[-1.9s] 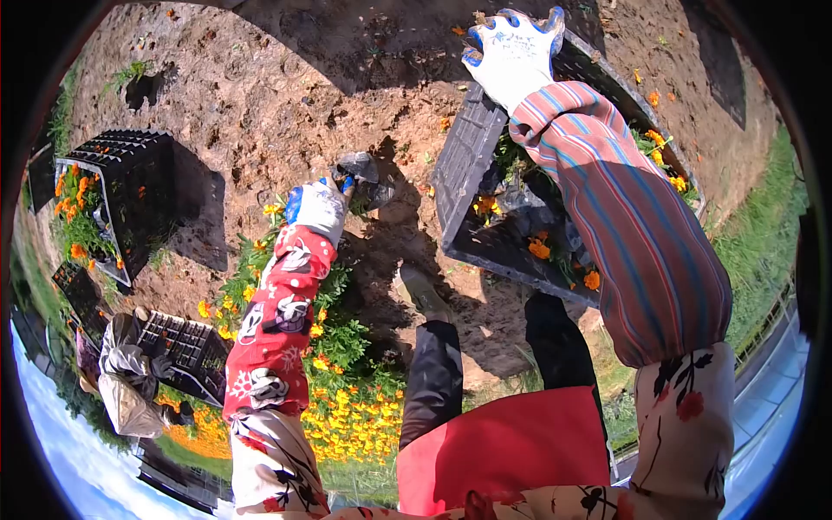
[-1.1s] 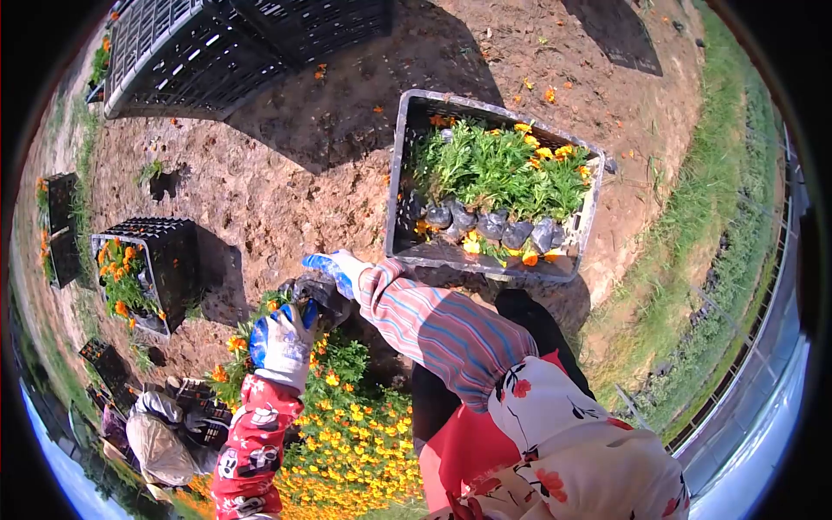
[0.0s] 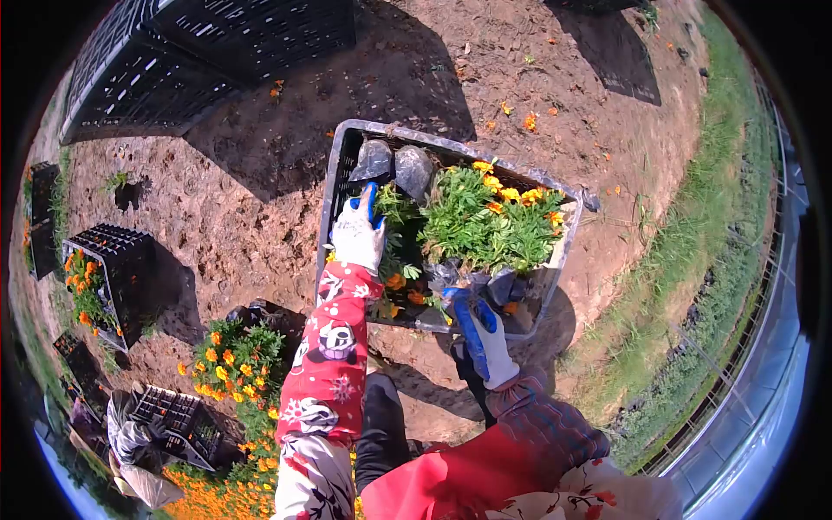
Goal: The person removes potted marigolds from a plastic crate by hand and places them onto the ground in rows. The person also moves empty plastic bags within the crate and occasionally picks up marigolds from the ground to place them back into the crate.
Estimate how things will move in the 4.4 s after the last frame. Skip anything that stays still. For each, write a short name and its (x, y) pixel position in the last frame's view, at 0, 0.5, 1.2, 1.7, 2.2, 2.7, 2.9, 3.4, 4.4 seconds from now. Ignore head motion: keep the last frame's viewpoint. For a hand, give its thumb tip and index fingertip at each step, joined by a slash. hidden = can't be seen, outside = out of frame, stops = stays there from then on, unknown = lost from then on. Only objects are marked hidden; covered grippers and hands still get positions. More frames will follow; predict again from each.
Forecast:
bunch of marigolds in black plastic pots: (390, 201) (393, 306) (397, 193) (395, 195) (378, 201) stops
bunch of marigolds in black plastic pots: hidden hidden hidden (241, 329) (245, 341) (259, 338) (251, 315) (249, 337) (437, 208)
left hand: (378, 224)/(366, 187) (394, 312)/(372, 285) (389, 213)/(363, 180) (411, 199)/(378, 172) (263, 306)/(247, 305) (271, 329)/(262, 331) (251, 310)/(245, 308) (244, 329)/(235, 328) (453, 204)/(453, 199)
right hand: (457, 308)/(453, 296) (404, 218)/(393, 192) (425, 158)/(442, 145) (435, 152)/(444, 127) (461, 144)/(462, 120) (476, 136)/(473, 114) (474, 139)/(474, 115) (477, 134)/(475, 109) (436, 137)/(438, 125)

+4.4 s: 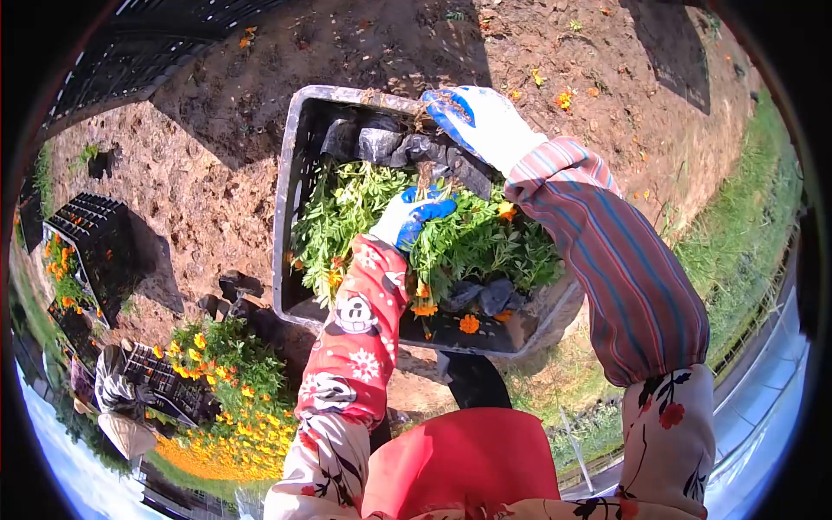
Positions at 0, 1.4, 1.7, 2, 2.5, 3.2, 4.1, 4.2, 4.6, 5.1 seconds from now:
bunch of marigolds in black plastic pots: (224, 335) (189, 314) (216, 319) (212, 326) (217, 368) (209, 392) (502, 254) (493, 242) (468, 232) (475, 227)
left hand: (449, 205)/(450, 194) (204, 319)/(192, 307) (218, 325)/(211, 322) (208, 333)/(203, 332) (212, 388)/(217, 376) (209, 417)/(209, 405) (491, 273)/(464, 236) (476, 270)/(457, 238) (464, 323)/(452, 294) (282, 338)/(257, 313)
right hand: (434, 115)/(441, 96) (577, 61)/(586, 50) (570, 60)/(576, 49) (543, 57)/(560, 47) (310, 323)/(303, 304) (221, 290)/(225, 275) (516, 238)/(530, 221) (489, 226)/(520, 206) (494, 196)/(496, 190) (514, 168)/(524, 171)

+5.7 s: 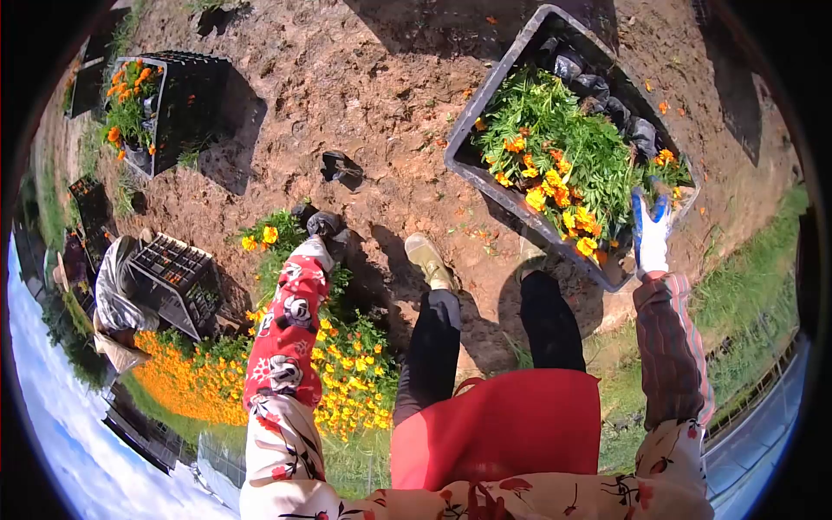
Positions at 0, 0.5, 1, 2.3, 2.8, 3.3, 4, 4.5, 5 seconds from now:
bunch of marigolds in black plastic pots: (325, 253) (294, 423) (415, 502) hidden hidden (738, 471) (656, 503) (551, 448) (667, 220)
left hand: (326, 246)/(319, 223) (307, 429)/(297, 409) (422, 476)/(414, 469) (719, 485)/(750, 458) unknown
right hand: (639, 195)/(654, 184) (683, 356)/(676, 363) (709, 350)/(710, 339) unknown

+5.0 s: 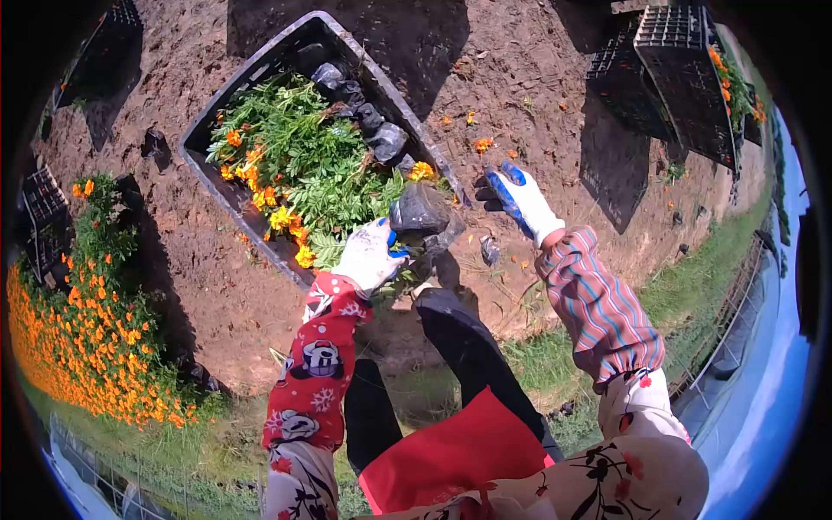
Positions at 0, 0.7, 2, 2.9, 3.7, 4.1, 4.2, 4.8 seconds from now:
bunch of marigolds in black plastic pots: (400, 237) (376, 199) hidden (393, 210) stops
bunch of marigolds in black plastic pots: hidden hidden (156, 314) (135, 297) (299, 252) (230, 136) (261, 111) (256, 115)
left hand: (397, 254)/(388, 222) (375, 237)/(358, 207) (169, 301)/(160, 319) (142, 296)/(146, 289) (305, 235)/(319, 229) (249, 142)/(257, 124) (260, 123)/(261, 100) (205, 235)/(192, 222)
right hand: (485, 176)/(481, 179) (420, 193)/(420, 172) (468, 123)/(469, 109) (473, 173)/(502, 160) (371, 234)/(362, 210) (493, 179)/(519, 162) (471, 175)/(486, 154) (290, 243)/(258, 238)

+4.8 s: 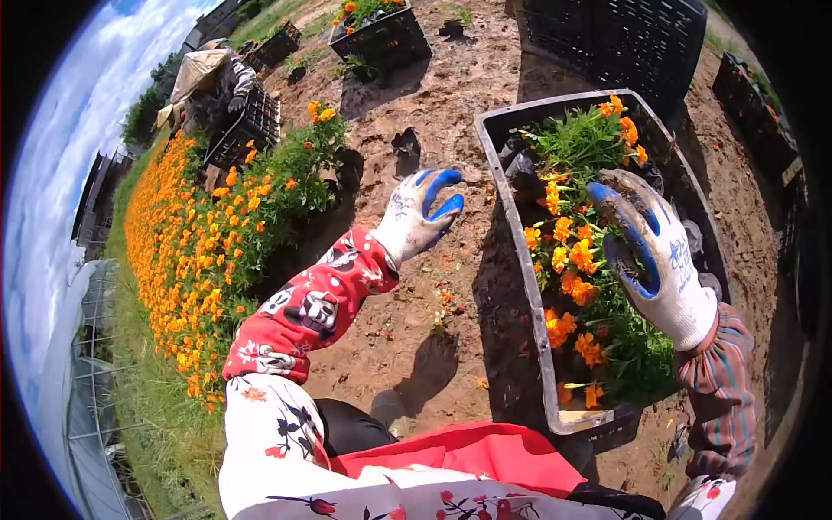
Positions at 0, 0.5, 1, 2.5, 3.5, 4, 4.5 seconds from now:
bunch of marigolds in black plastic pots: hidden (275, 244) (284, 232) (296, 249) (610, 198) (602, 206) (617, 221)
left hand: (459, 210)/(453, 185) (312, 253)/(291, 253) (302, 233)/(293, 234) (315, 241)/(335, 231) (573, 224)/(560, 189) (567, 234)/(557, 197) (568, 229)/(569, 214)
right hand: (622, 243)/(609, 188) (541, 173)/(533, 150) (552, 178)/(544, 155) (351, 273)/(359, 271) (495, 394)/(496, 355) (534, 331)/(529, 292) (666, 146)/(674, 123)

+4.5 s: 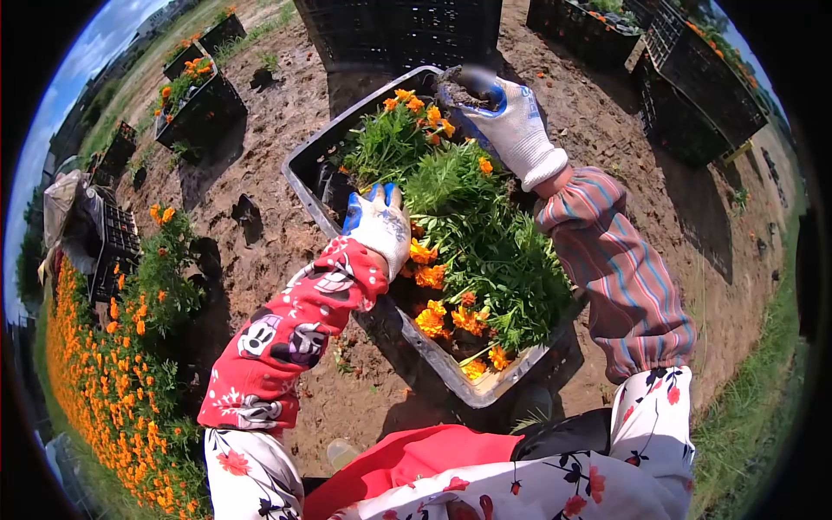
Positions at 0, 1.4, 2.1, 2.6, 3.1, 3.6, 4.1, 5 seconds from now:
bunch of marigolds in black plastic pots: hidden (180, 397) (184, 388) (202, 371) (251, 377) (254, 370) (265, 379) (238, 250)
left hand: (398, 225)/(395, 211) (231, 414)/(231, 428) (203, 393)/(200, 389) (220, 372)/(211, 364) (273, 372)/(269, 362) (273, 378)/(276, 368) (278, 373)/(277, 368) (276, 237)/(304, 246)
right hand: (446, 103)/(451, 76) (628, 187)/(624, 174) (277, 316)/(271, 281) (226, 366)/(204, 338) (256, 380)/(242, 370) (249, 339)/(224, 304) (441, 257)/(439, 228) (508, 251)/(509, 223)

